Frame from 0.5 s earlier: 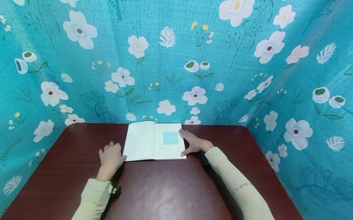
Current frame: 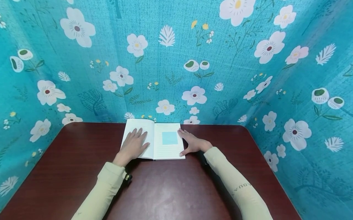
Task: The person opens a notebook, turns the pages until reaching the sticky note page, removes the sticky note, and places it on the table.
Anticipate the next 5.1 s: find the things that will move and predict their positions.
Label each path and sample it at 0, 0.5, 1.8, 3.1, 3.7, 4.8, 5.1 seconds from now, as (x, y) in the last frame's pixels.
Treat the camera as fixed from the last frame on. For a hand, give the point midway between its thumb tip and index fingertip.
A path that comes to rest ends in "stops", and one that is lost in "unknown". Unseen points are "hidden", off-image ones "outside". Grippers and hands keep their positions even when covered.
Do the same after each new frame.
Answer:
light blue sticky note: (169, 138) (169, 138) (169, 138) (167, 136) (169, 130) (188, 133) (189, 135)

